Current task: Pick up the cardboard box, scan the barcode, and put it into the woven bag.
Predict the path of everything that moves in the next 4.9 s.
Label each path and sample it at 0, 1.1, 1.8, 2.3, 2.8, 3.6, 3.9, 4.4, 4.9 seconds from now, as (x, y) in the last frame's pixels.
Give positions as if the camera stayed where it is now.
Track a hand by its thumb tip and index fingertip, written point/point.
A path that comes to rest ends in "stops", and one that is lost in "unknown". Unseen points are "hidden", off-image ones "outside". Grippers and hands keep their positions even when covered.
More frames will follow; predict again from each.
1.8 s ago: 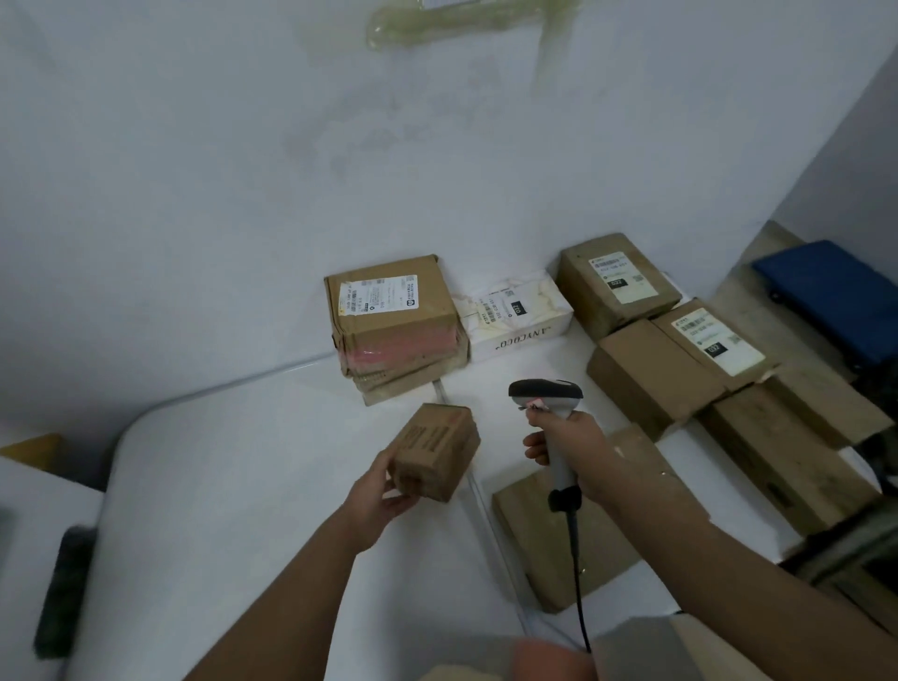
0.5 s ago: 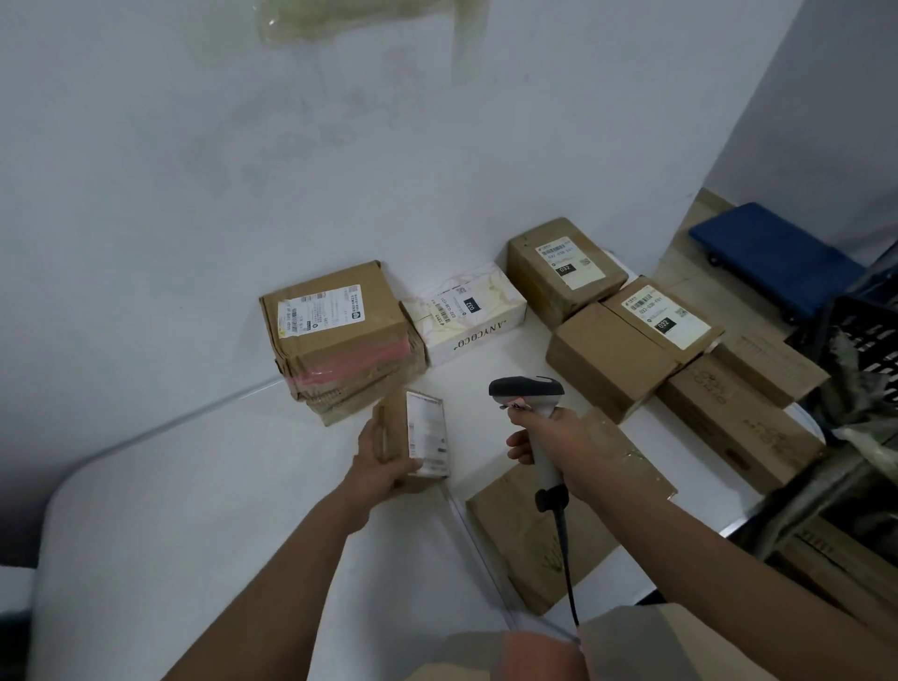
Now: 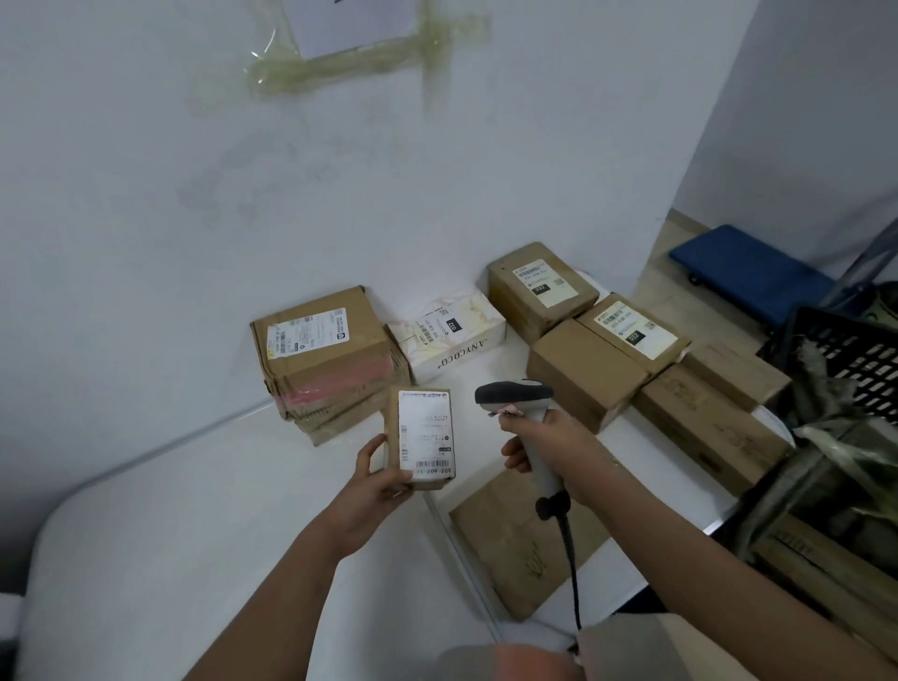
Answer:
handheld barcode scanner: (525, 414) (536, 407) (544, 409) (794, 490) outside outside outside outside outside
small cardboard box with white label: (421, 437) (458, 442) (458, 442) (648, 435) (837, 634) (805, 556) (760, 550) (774, 541) (758, 547)
left hand: (410, 481)/(395, 440) (428, 424)/(427, 418) (428, 425)/(427, 419) (602, 416)/(600, 417) (826, 610)/(807, 623) (795, 532)/(795, 555) (754, 536)/(713, 550) (770, 618)/(776, 570) (757, 594)/(747, 565)
right hand: (501, 418)/(503, 431) (513, 416)/(522, 429) (519, 414)/(525, 431) (759, 482)/(755, 499) outside outside outside outside outside

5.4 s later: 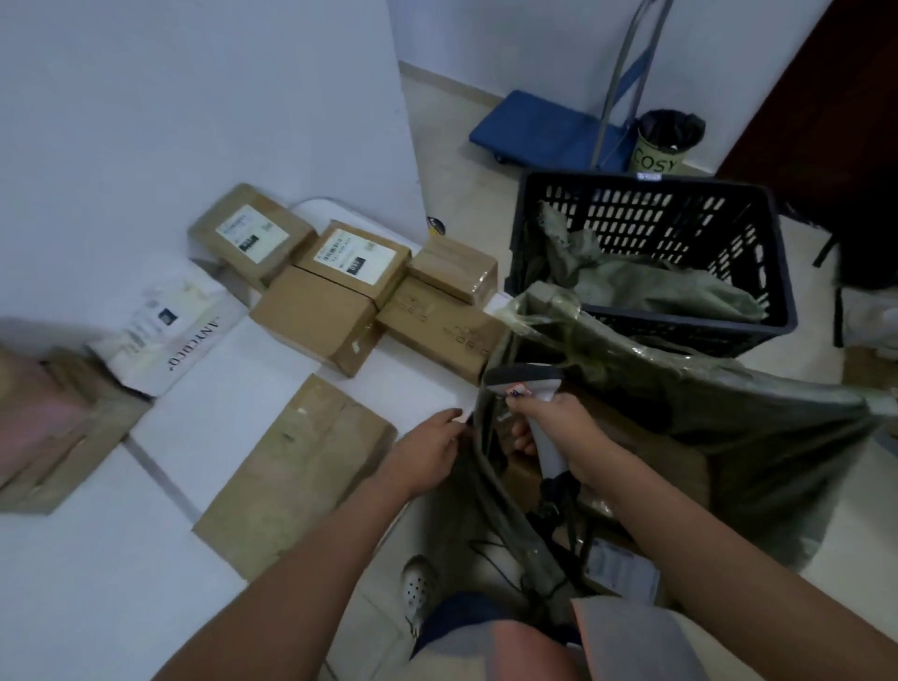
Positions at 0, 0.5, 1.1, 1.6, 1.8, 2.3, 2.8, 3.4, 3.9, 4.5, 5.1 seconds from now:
handheld barcode scanner: (532, 400) (358, 337) (372, 322) (350, 330) (339, 338) (365, 342) (352, 347) (338, 364) (337, 351) (268, 309) (261, 301)
brown cardboard box with long barcode label: (319, 319) (319, 319) (305, 309) (274, 341) (262, 343) (262, 343) (252, 351) (266, 351) (304, 347) (297, 351) (296, 352)
left hand: (452, 438)/(467, 430) (289, 412)/(308, 392) (321, 358)/(337, 303) (257, 375)/(287, 342) (253, 351)/(263, 333) (310, 347)/(315, 325) (290, 356)/(249, 315) (244, 360)/(208, 337) (283, 391)/(239, 334) (283, 394)/(229, 353) (284, 395)/(228, 353)
right hand: (508, 401)/(511, 419) (332, 342)/(343, 355) (347, 322)/(357, 339) (324, 335)/(334, 349) (311, 339)/(324, 350) (338, 343)/(349, 354) (326, 349)/(335, 359) (309, 366)/(320, 378) (309, 355)/(321, 369) (235, 324)/(263, 332) (233, 321)/(259, 328)

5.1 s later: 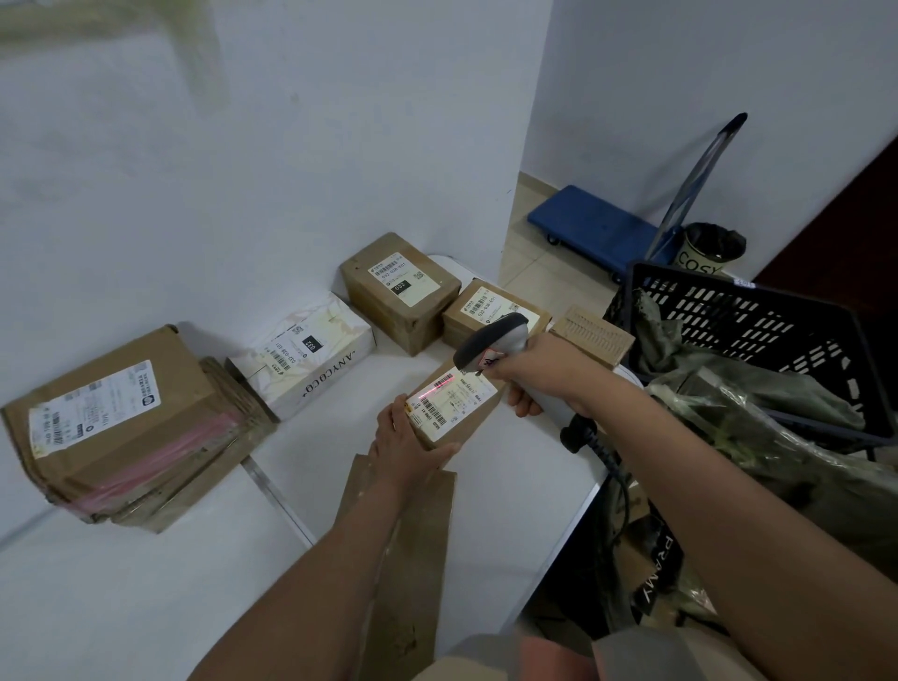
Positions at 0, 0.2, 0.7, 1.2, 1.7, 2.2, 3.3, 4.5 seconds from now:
handheld barcode scanner: (512, 355) (510, 355) (547, 368) (720, 473) (860, 582) (886, 607) (820, 592) (646, 394)
brown cardboard box with long barcode label: (453, 402) (454, 402) (467, 404) (611, 447) (773, 570) (775, 582) (754, 566) (725, 548)
left hand: (460, 443)/(402, 393) (461, 444)/(402, 393) (462, 441)/(413, 391) (568, 471)/(527, 423) (722, 598)/(663, 517) (719, 593)/(734, 529) (661, 580)/(682, 527) (540, 407)/(571, 371)
right hand: (487, 370)/(496, 379) (486, 368)/(494, 376) (524, 376)/(530, 383) (689, 470)/(695, 494) (830, 561)/(834, 590) (855, 593)/(864, 615) (795, 582)/(797, 602) (621, 388)/(623, 409)

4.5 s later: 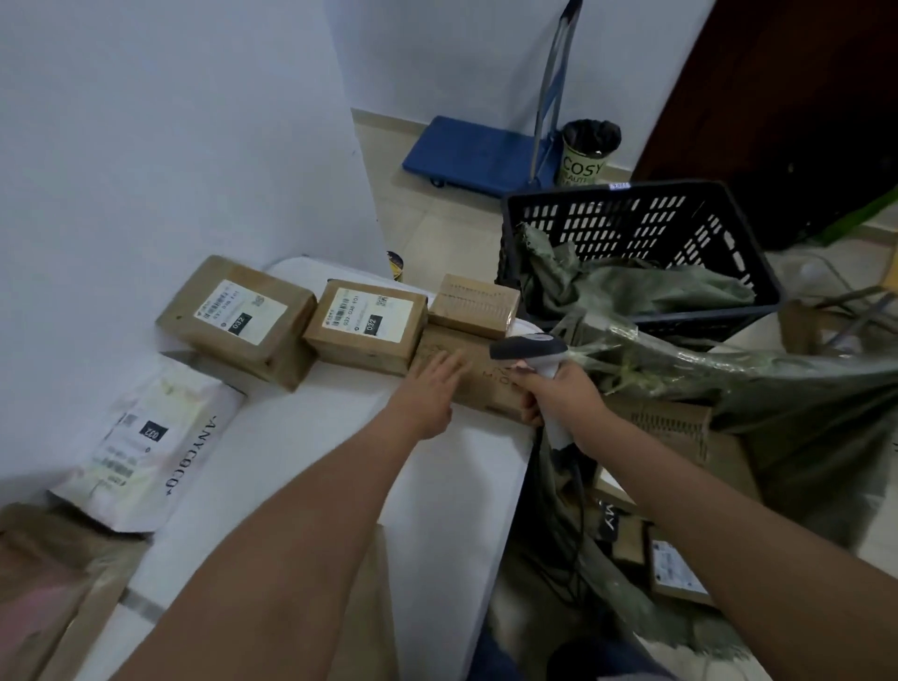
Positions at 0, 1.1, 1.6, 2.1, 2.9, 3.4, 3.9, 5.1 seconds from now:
handheld barcode scanner: (539, 369) (557, 420) (552, 447) (549, 448) (552, 473) (553, 462) (551, 461) (794, 520)
long taped cardboard box with printed logo: (474, 374) (451, 451) (451, 443) (447, 458) (434, 463) (436, 460) (435, 465) (672, 580)
left hand: (446, 406)/(467, 356) (448, 491)/(436, 454) (461, 517)/(435, 438) (425, 521)/(412, 482) (396, 496)/(393, 465) (400, 494)/(397, 462) (400, 494)/(396, 463) (664, 538)/(658, 568)
right hand: (512, 370)/(520, 393) (533, 425)/(536, 438) (527, 453)/(528, 463) (524, 457)/(526, 469) (542, 493)/(557, 507) (545, 482)/(560, 498) (544, 482)/(558, 500) (770, 524)/(782, 548)

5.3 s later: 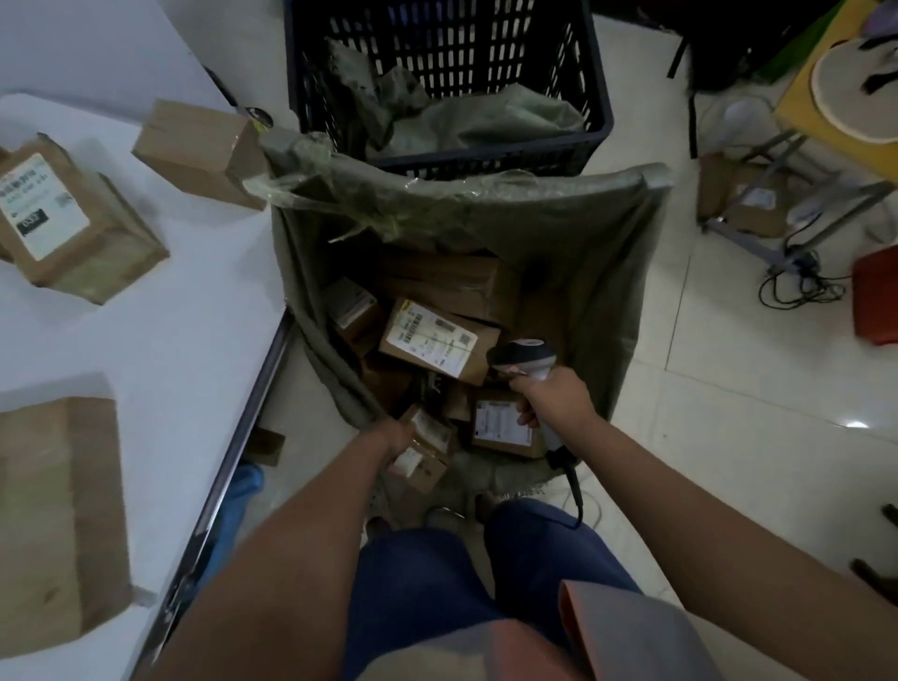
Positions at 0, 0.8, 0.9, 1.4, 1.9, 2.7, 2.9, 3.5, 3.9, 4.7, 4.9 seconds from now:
handheld barcode scanner: (532, 372) (521, 392) (521, 391) (509, 391) (488, 390) (205, 288) (159, 254) (103, 244) (38, 255) outside outside
cardboard box with black-marked white label: (67, 218) (67, 218) (67, 218) (67, 218) (67, 218) (67, 218) (67, 218) (116, 246) (140, 298) (134, 308) (134, 309)
left hand: (412, 422)/(410, 442) (420, 423)/(420, 435) (418, 419)/(406, 434) (416, 454)/(410, 425) (418, 458)/(410, 431) (149, 363)/(183, 342) (70, 321)/(82, 271) (95, 328)/(81, 262) (107, 374)/(113, 317) (107, 385)/(116, 326) (108, 387)/(118, 327)
right hand: (515, 381)/(519, 396) (506, 402)/(508, 412) (506, 400)/(508, 411) (495, 402)/(496, 413) (476, 403)/(478, 415) (179, 300)/(195, 318) (123, 268)/(147, 283) (67, 252)/(99, 271) (5, 262)/(35, 285) outside outside

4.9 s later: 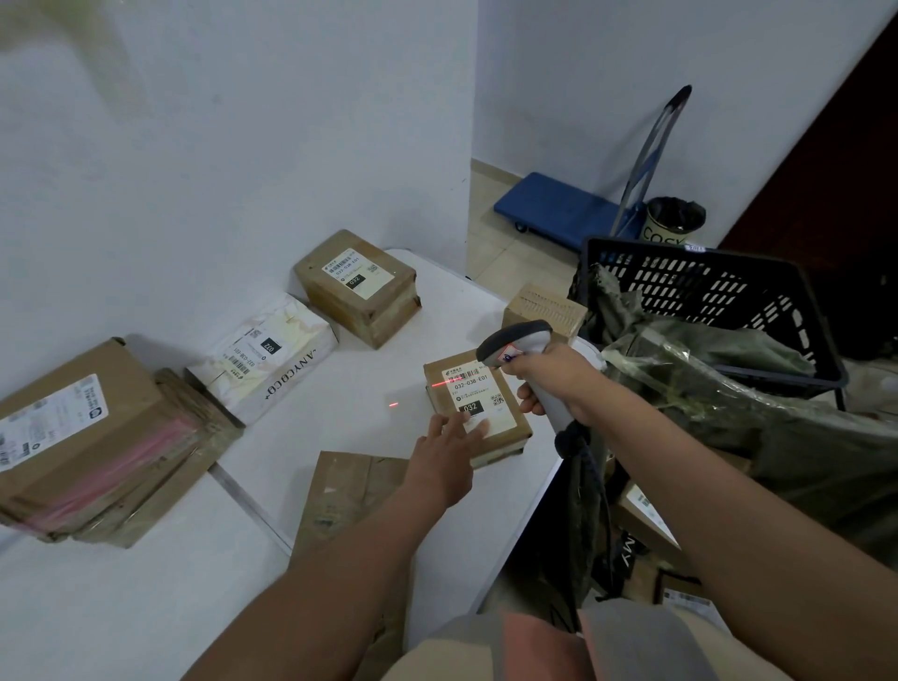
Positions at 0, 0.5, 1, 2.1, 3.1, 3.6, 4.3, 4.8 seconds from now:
handheld barcode scanner: (529, 359) (548, 378) (644, 433) (812, 492) (795, 497) (738, 458) (634, 345) (637, 333)
cardboard box with black-marked white label: (477, 406) (471, 420) (469, 417) (650, 445) (636, 452) (638, 472) stops
left hand: (462, 460)/(482, 417) (478, 454)/(470, 441) (529, 450)/(488, 393) (681, 444)/(646, 425) (695, 499)/(655, 457) (648, 480)/(638, 461) (508, 388)/(512, 377) (536, 326)/(551, 277)
right hand: (507, 367)/(514, 378) (528, 384)/(534, 397) (620, 432)/(627, 452) (787, 485)/(788, 503) (771, 490)/(776, 507) (713, 456)/(720, 472) (611, 349)/(613, 364) (617, 332)/(616, 346)

